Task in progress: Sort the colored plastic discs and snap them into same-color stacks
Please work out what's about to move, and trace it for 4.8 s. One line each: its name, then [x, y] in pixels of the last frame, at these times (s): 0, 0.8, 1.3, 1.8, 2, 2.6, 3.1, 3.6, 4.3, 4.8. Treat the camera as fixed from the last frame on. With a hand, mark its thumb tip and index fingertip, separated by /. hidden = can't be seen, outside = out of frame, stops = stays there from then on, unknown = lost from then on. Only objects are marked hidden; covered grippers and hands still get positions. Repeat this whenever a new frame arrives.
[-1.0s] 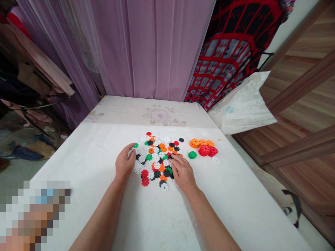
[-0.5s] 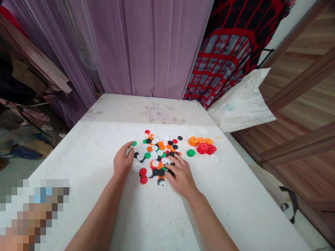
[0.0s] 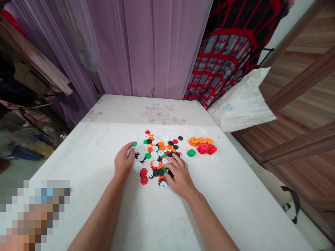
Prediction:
green plastic disc: [164, 170] [174, 162] [194, 150] [193, 151] [193, 151] [192, 151] [192, 151] [192, 151] hidden hidden
green plastic disc: hidden hidden [164, 155] [164, 155] [164, 155] [164, 155] [164, 155] [165, 155] [195, 151] [194, 150]
right hand: [167, 173]/[162, 168] [177, 162]/[175, 163] [196, 150]/[197, 150] [197, 150]/[197, 152] [194, 152]/[195, 149] [192, 154]/[192, 148] [191, 153]/[188, 149] [163, 155]/[164, 154] [197, 149]/[198, 150] [196, 147]/[198, 149]

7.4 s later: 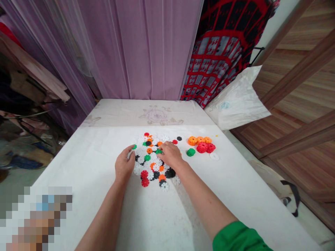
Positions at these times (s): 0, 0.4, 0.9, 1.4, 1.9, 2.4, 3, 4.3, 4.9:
green plastic disc: [159, 151] [168, 148] [194, 149] [191, 151] [191, 151] [191, 151] [191, 151] hidden hidden
green plastic disc: [147, 158] [147, 158] [147, 158] [147, 158] [147, 158] [147, 158] [148, 157] [193, 151] [191, 150]
left hand: [133, 152]/[134, 146] [132, 152]/[134, 146] [133, 151]/[134, 146] [133, 151]/[133, 146] [129, 151]/[131, 146] [122, 152]/[125, 145] [126, 150]/[127, 145] stops
right hand: [159, 154]/[159, 151] [169, 152]/[168, 147] [193, 151]/[194, 148] [195, 151]/[195, 147] [165, 157]/[161, 156] [148, 160]/[147, 159] [151, 159]/[148, 156] [192, 153]/[195, 149] [190, 153]/[191, 150]

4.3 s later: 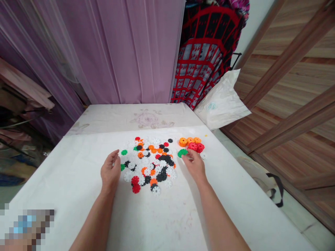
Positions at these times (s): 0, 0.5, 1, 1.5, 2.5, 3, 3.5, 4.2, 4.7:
left hand: [118, 156]/[118, 151] [118, 156]/[118, 151] [118, 156]/[118, 151] [118, 156]/[118, 151] [119, 156]/[118, 151] [119, 156]/[119, 151] [119, 157]/[118, 151] [110, 157]/[111, 152] [111, 157]/[111, 151]
right hand: [183, 154]/[185, 150] [181, 154]/[182, 151] [181, 156]/[182, 154] [180, 155]/[182, 155] [181, 157]/[183, 148] [181, 157]/[177, 145] [181, 156]/[178, 145] [155, 152]/[150, 151] [141, 151]/[138, 153]

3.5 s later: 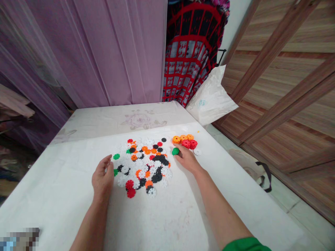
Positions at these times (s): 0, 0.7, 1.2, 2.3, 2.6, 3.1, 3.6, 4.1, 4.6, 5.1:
green plastic disc: hidden hidden hidden hidden hidden [138, 166] [145, 163] [145, 163] [178, 147] [176, 150]
green plastic disc: [116, 156] [116, 156] [116, 156] [118, 163] [119, 165] [129, 170] stops
left hand: [111, 162]/[111, 157] [102, 164]/[102, 159] [102, 164]/[102, 158] [124, 164]/[123, 156] [117, 164]/[119, 157] [114, 162]/[116, 157] [108, 161]/[111, 158] [111, 161]/[112, 158] [113, 160]/[114, 158] [114, 161]/[115, 157]
right hand: [176, 155]/[172, 145] [149, 154]/[144, 153] [134, 155]/[132, 157] [139, 171]/[135, 165] [149, 159]/[144, 160] [139, 172]/[135, 171] [151, 159]/[148, 160] [145, 165]/[144, 163] [178, 149]/[179, 145] [177, 151]/[177, 148]

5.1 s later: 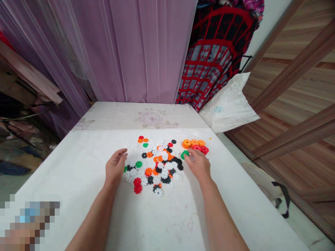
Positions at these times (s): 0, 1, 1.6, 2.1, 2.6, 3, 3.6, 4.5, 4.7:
green plastic disc: [146, 145] [146, 145] [145, 145] [142, 146] [143, 145] [144, 144] [187, 153] stops
left hand: [125, 154]/[126, 150] [123, 153]/[125, 151] [124, 153]/[125, 150] [125, 153]/[126, 150] [125, 154]/[126, 150] [125, 154]/[126, 150] [126, 154]/[126, 150] [117, 153]/[118, 149] [115, 152]/[115, 149]
right hand: [186, 155]/[186, 152] [167, 150]/[163, 147] [146, 146]/[148, 145] [145, 147]/[144, 146] [144, 149]/[144, 143] [144, 147]/[144, 143] [188, 156]/[191, 149] [179, 156]/[175, 153] [149, 165]/[144, 162]

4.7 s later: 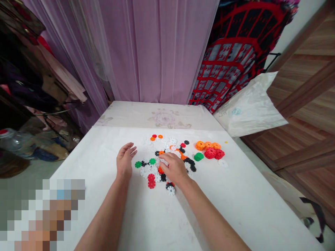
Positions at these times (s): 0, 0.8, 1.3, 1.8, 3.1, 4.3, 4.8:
green plastic disc: [152, 161] [200, 153] [200, 155] [200, 155] [198, 156] hidden hidden
green plastic disc: [138, 165] [138, 165] [138, 165] [138, 165] [137, 165] [200, 154] [200, 153]
left hand: [131, 148]/[131, 144] [134, 148]/[134, 145] [135, 147]/[134, 145] [135, 147]/[135, 145] [122, 146]/[125, 143] [132, 146]/[131, 144] [132, 146]/[131, 144]
right hand: [162, 162]/[157, 159] [197, 154]/[201, 144] [200, 157]/[202, 147] [204, 158]/[202, 151] [137, 167]/[136, 165] [201, 155]/[202, 148] [199, 169]/[195, 164]

